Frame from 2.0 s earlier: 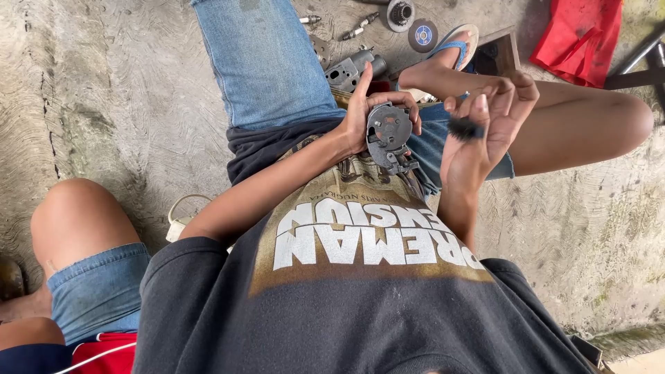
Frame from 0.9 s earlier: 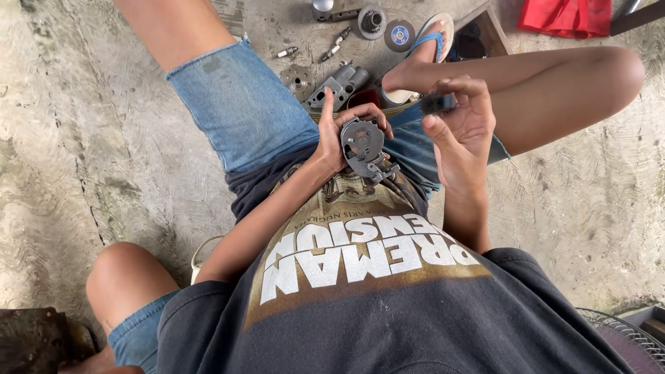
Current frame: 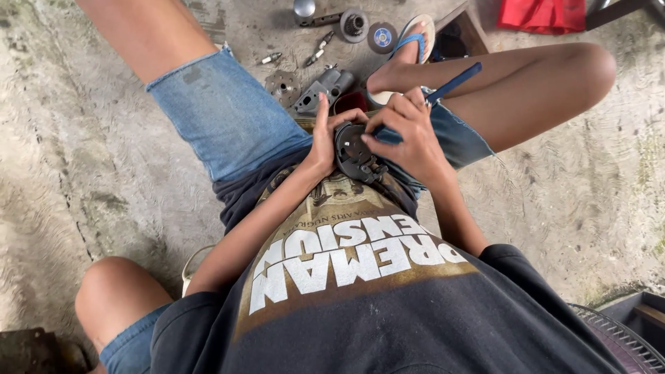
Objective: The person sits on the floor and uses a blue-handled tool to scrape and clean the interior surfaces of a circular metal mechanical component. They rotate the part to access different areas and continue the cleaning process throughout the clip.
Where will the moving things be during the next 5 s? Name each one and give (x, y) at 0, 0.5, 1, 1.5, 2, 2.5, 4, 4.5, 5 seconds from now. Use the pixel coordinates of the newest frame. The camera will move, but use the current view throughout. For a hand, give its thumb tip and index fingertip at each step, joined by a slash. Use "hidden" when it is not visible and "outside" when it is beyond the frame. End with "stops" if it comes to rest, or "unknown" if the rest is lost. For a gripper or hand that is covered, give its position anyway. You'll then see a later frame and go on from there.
blue-handled brush: (428, 99) (423, 104) (409, 110) (398, 123) (409, 115) (420, 108) (398, 115) (394, 120) (403, 115)
right hand: (361, 136)/(368, 129) (357, 149)/(361, 141) (350, 159)/(356, 152) (344, 170)/(347, 167) (342, 155)/(352, 151) (355, 142)/(362, 139) (343, 161)/(351, 156) (340, 171)/(347, 166) (345, 153)/(355, 150)

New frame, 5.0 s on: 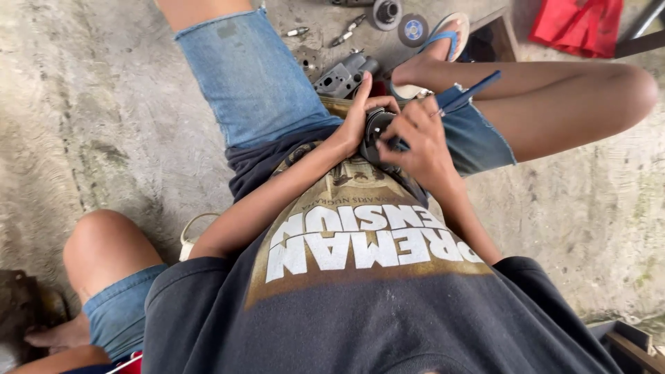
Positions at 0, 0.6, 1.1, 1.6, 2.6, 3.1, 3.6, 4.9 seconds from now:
round gray metal carburetor part: (377, 133) (377, 133) (374, 131) (381, 147) (377, 133) stops
blue-handled brush: (445, 108) (435, 114) (434, 108) (443, 91) (435, 111) (433, 114) (451, 111) (451, 105)
left hand: (368, 74)/(393, 118) (370, 74)/(390, 118) (363, 72)/(393, 110) (373, 85)/(402, 108) (362, 72)/(391, 119) (360, 78)/(395, 119) (354, 74)/(394, 115) (356, 69)/(395, 108)
right hand: (375, 138)/(388, 136) (373, 148)/(383, 147) (364, 140)/(376, 141) (372, 116)/(384, 120) (369, 147)/(381, 142) (370, 149)/(378, 144) (394, 120)/(407, 122) (435, 105)/(445, 99)

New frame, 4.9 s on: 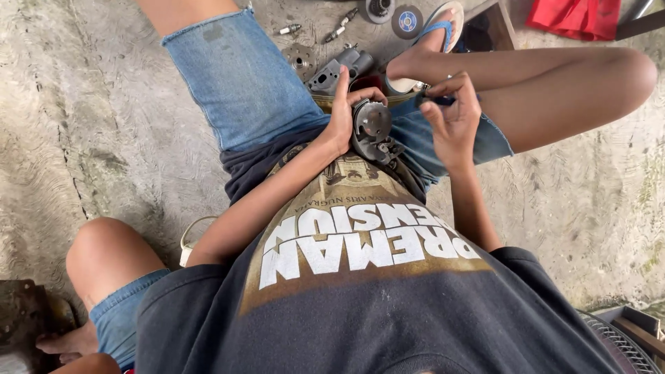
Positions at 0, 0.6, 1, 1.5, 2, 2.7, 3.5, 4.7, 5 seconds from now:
round gray metal carburetor part: (373, 131) (348, 100) (356, 107) (354, 105) (359, 108) (363, 114) (367, 129) (369, 124) (370, 124)
blue-handled brush: (441, 100) (428, 90) (410, 72) (388, 82) (406, 78) (427, 92) (423, 97) (421, 77) (417, 75)
left hand: (344, 67)/(385, 105) (320, 71)/(361, 78) (327, 77)/(362, 78) (322, 78)/(358, 80) (323, 71)/(367, 81) (327, 66)/(369, 88) (349, 65)/(379, 106) (340, 60)/(378, 92) (340, 62)/(359, 59)
right hand: (424, 101)/(435, 94) (434, 94)/(431, 85) (374, 104)/(369, 99) (377, 96)/(368, 89) (383, 102)/(377, 95) (374, 112)/(385, 86) (364, 129)/(377, 117) (374, 105)/(372, 97) (373, 105)/(365, 98)

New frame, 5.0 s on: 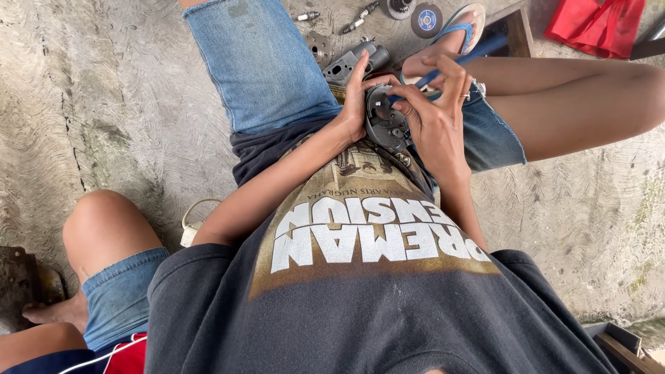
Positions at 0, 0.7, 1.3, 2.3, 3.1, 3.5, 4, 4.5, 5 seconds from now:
blue-handled brush: (445, 71) (440, 91) (443, 86) (463, 77) (465, 85) (449, 105) (454, 105) (463, 96) (455, 97)
left hand: (364, 51)/(381, 51) (364, 51)/(396, 82) (372, 54)/(393, 100) (377, 63)/(391, 58) (378, 56)/(401, 102) stops
right hand: (395, 98)/(389, 90) (387, 110)/(386, 98) (368, 135)/(387, 130) (386, 105)/(404, 109) (394, 107)/(417, 114) (377, 142)/(396, 144) (386, 136)/(403, 137) (394, 119)/(416, 124) (394, 127)/(415, 130)

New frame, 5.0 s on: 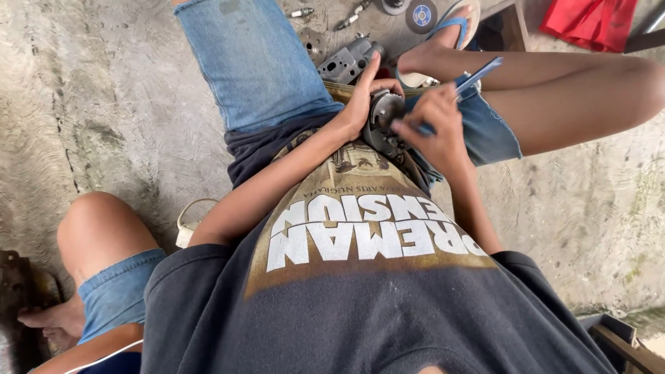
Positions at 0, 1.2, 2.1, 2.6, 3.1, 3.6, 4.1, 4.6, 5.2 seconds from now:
blue-handled brush: (452, 92) (434, 86) (439, 86) (437, 83) (433, 90) (445, 90) (451, 90) (461, 91) (460, 97)
right hand: (391, 124)/(412, 126) (360, 146)/(381, 140) (371, 141)/(390, 133) (374, 138)/(390, 129) (371, 143)/(392, 140) (375, 140)/(396, 135) (384, 135)/(403, 132) (393, 115)/(414, 119) (394, 121)/(412, 116)

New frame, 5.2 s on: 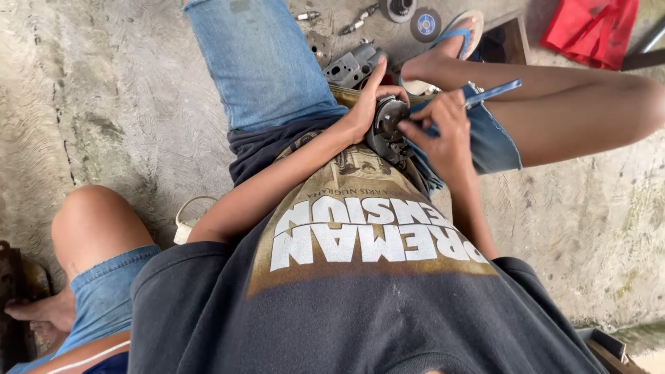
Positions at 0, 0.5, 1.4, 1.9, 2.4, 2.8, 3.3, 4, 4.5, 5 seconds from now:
blue-handled brush: (465, 103) (457, 91) (445, 88) (461, 76) (457, 96) (460, 108) (463, 114) (460, 111) (483, 93) (472, 91)
left hand: (383, 60)/(405, 108) (383, 63)/(412, 108) (379, 62)/(405, 103) (383, 63)/(400, 63) (384, 59)/(411, 107) (385, 60)/(415, 110) (384, 57)/(415, 114) (383, 60)/(411, 111) stops
right hand: (399, 125)/(417, 120) (418, 107)/(431, 100) (380, 136)/(393, 118) (393, 114)/(414, 103) (400, 131)/(414, 95) (403, 138)/(409, 105) (411, 148)/(415, 128) (410, 142)/(412, 109) (421, 125)/(445, 100) (395, 120)/(426, 103)

